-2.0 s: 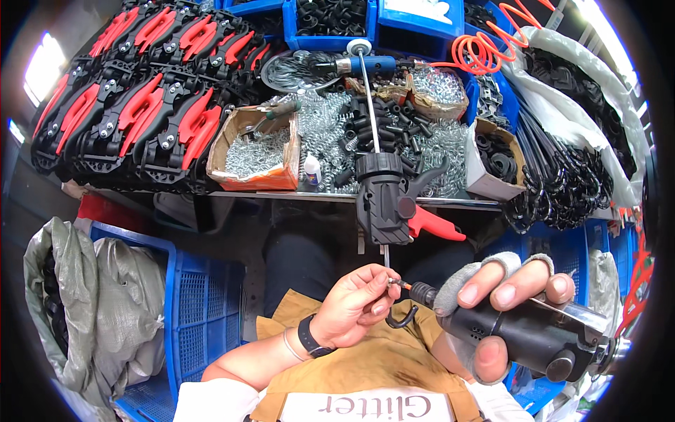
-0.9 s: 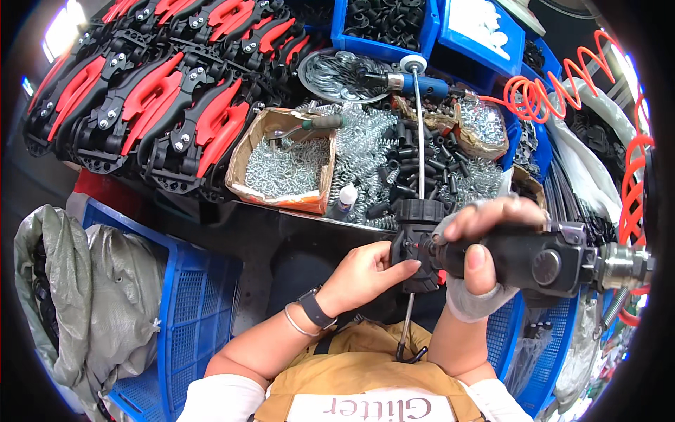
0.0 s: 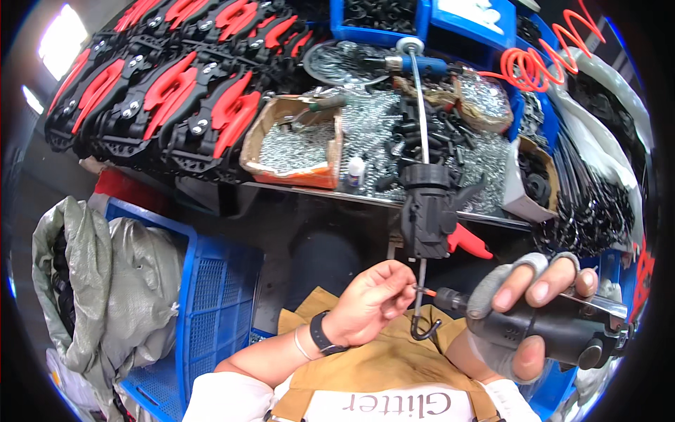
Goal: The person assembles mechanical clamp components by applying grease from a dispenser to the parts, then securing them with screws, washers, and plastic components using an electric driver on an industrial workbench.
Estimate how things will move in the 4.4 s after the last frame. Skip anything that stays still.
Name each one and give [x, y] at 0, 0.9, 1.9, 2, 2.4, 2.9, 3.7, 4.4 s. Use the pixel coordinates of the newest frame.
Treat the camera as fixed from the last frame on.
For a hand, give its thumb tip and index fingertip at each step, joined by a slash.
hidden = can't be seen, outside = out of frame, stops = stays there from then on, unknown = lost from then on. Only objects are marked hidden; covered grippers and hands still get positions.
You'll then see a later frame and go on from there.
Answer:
black pneumatic screwdriver: [538, 325] [540, 336] [565, 184] [555, 178] [573, 212] [567, 344] [538, 276] [557, 278]
left hand: [401, 271]/[409, 281] [399, 263]/[408, 284] [395, 221]/[404, 212] [399, 221]/[406, 214] [389, 221]/[396, 239] [427, 272]/[437, 294] [422, 211]/[408, 241] [286, 108]/[288, 127]
right hand: [511, 372]/[587, 264] [498, 372]/[582, 291] [529, 178]/[551, 125] [512, 176]/[536, 126] [565, 219]/[582, 158] [523, 385]/[605, 300] [489, 298]/[529, 229] [542, 273]/[553, 270]

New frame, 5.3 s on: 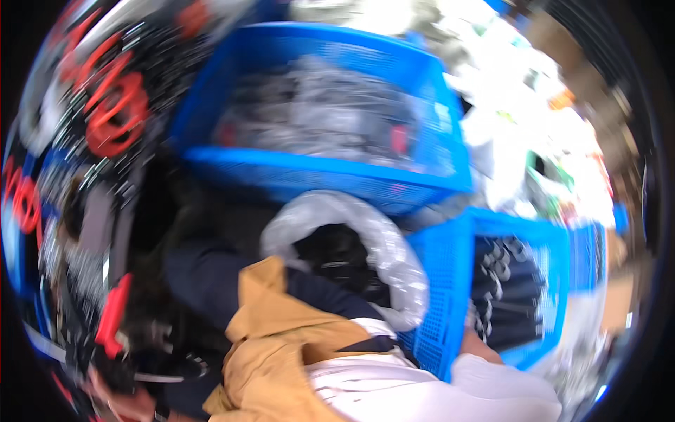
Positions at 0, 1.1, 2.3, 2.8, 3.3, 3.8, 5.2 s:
black and red caulking gun body with plunger rod: [114, 364] [221, 297] [63, 360] hidden hidden hidden hidden
black barrel tube: hidden [472, 146] [120, 336] [128, 336] [101, 343] [140, 371] hidden
black barrel end cap: hidden hidden hidden hidden [156, 254] [187, 294] hidden
left hand: [90, 371]/[85, 358] [237, 323]/[215, 260] [70, 367]/[68, 341] unknown
right hand: [444, 289]/[457, 282] [406, 181]/[383, 174] [165, 307]/[125, 315] [175, 240]/[168, 226] [160, 261]/[151, 249] [180, 298]/[183, 291] [133, 321]/[118, 298]

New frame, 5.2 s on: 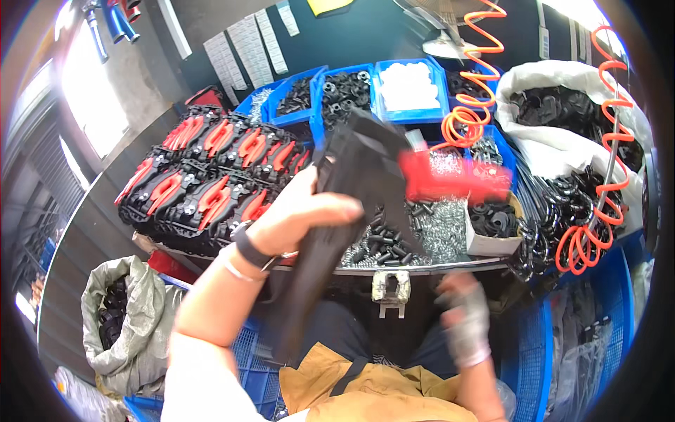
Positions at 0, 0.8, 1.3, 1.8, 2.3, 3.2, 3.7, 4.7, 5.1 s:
black and red caulking gun body with plunger rod: [359, 174] [408, 310] [446, 223] [623, 314] [610, 353] hidden [640, 210] [589, 139] [554, 167]
black barrel tube: [306, 285] [340, 293] [360, 296] [540, 339] [533, 352] [574, 360] [547, 365] [568, 264] [534, 326]
black barrel end cap: [283, 356] [304, 337] [316, 326] [480, 337] [489, 336] hidden hidden hidden hidden
clear plastic bag: hidden hidden hidden [555, 153] [564, 158] [575, 150] [568, 182] [567, 231] [535, 277]
left hand: [358, 209]/[372, 184] [392, 336]/[405, 297] [445, 250]/[441, 203] [557, 111]/[556, 116] [566, 129]/[559, 130] [525, 124]/[538, 126] [584, 262]/[602, 241] [450, 376]/[464, 371] [523, 327]/[523, 289]
right hand: [438, 309]/[449, 283] [519, 230]/[490, 242] [504, 287]/[533, 252] [482, 340]/[512, 321] [493, 340]/[504, 330] [512, 418]/[530, 379] [519, 420]/[542, 368] outside/[562, 387] [505, 384]/[545, 362]

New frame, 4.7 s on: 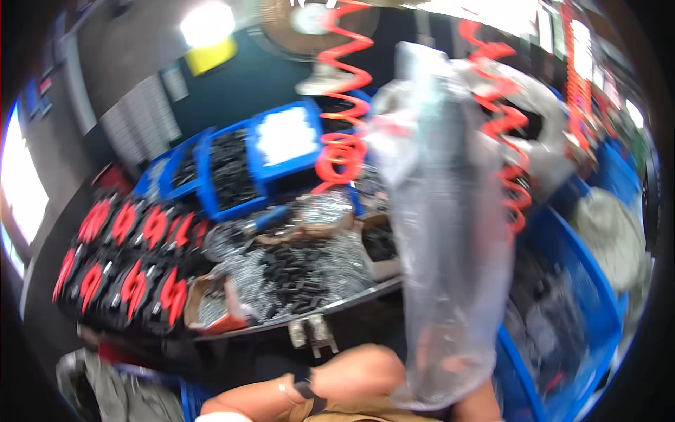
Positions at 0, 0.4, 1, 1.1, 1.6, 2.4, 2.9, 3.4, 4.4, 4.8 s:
black and red caulking gun body with plunger rod: [443, 142] [395, 193] [598, 338] [589, 338] hidden hidden hidden hidden hidden hidden
black barrel tube: [451, 264] [443, 325] [547, 355] [539, 339] hidden hidden hidden hidden hidden hidden
clear plastic bag: [445, 232] [423, 286] [561, 352] [549, 342] [550, 328] [552, 305] hidden hidden hidden hidden
left hand: [386, 390]/[396, 381] [425, 334]/[415, 300] [524, 376]/[541, 349] [539, 345]/[558, 313] [446, 185]/[463, 167] [453, 155]/[456, 117] [448, 151]/[444, 141] [438, 140]/[442, 135] [234, 285]/[231, 272] [159, 244]/[158, 245]
right hand: [470, 410]/[494, 369] [447, 377]/[477, 345] [552, 358]/[549, 346] [553, 339]/[554, 327] [552, 351]/[562, 327] [544, 274]/[546, 257] [472, 166]/[461, 154] [489, 176]/[489, 161] unknown

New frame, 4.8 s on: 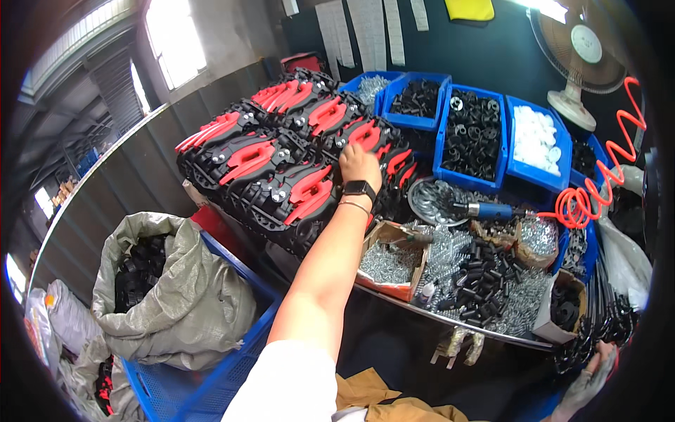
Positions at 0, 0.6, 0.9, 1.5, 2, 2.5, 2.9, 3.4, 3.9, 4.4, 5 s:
black and red caulking gun handle: [364, 139] [416, 248] [456, 304] [473, 323] [466, 325] [489, 328] [504, 312] [505, 319] [499, 350] [494, 362] [494, 399]
small black plastic sleeve: hidden hidden [514, 255] [475, 344] [464, 322] [470, 322] [474, 321] [480, 333] [487, 346] hidden hidden
metal release lever plate: hidden hidden hidden hidden hidden hidden hidden hidden [496, 374] [488, 389] [480, 399]
left hand: [369, 160]/[365, 159] [409, 287]/[337, 247] [443, 351]/[444, 305] [466, 355]/[470, 322] [457, 335]/[457, 314] [475, 357]/[474, 324] [466, 322]/[486, 311] [476, 341]/[487, 337] [479, 346]/[487, 332] [476, 377]/[480, 350] [473, 414]/[491, 386]
right hand: [600, 359]/[605, 347] [500, 258]/[507, 253] [519, 254]/[520, 248] [481, 340]/[483, 345] [495, 313]/[504, 305] [484, 349]/[494, 339] [583, 224]/[583, 218] [577, 223]/[576, 222] [505, 367]/[496, 367] [495, 386]/[485, 382] [480, 409]/[492, 388]

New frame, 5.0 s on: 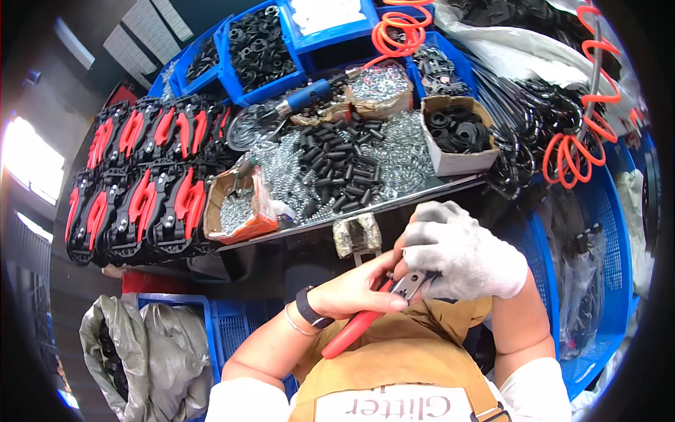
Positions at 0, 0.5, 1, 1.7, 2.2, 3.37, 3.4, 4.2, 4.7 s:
black and red caulking gun handle: [388, 290] [398, 242] [298, 188] [323, 197] [336, 197] [281, 171] [251, 160] [314, 255] [207, 148]
metal release lever plate: [409, 285] hidden hidden hidden hidden [314, 190] [285, 180] [332, 277] [237, 183]
steel plunger rod with hooked end: hidden hidden hidden hidden hidden [470, 214] [444, 203] [362, 300] [284, 216]
left hand: [405, 308]/[424, 259] [391, 234]/[408, 212] [280, 190]/[303, 184] [307, 188]/[328, 185] [318, 183]/[324, 157] [317, 206]/[279, 166] [294, 198]/[250, 157] [326, 300]/[311, 255] [235, 205]/[201, 149]
right hand: [417, 296]/[406, 268] [462, 259]/[469, 202] [590, 143]/[590, 142] [588, 141]/[585, 136] [597, 166]/[601, 163] [581, 278]/[586, 272] [563, 268]/[568, 263] [352, 85]/[360, 79] [332, 276]/[344, 263]

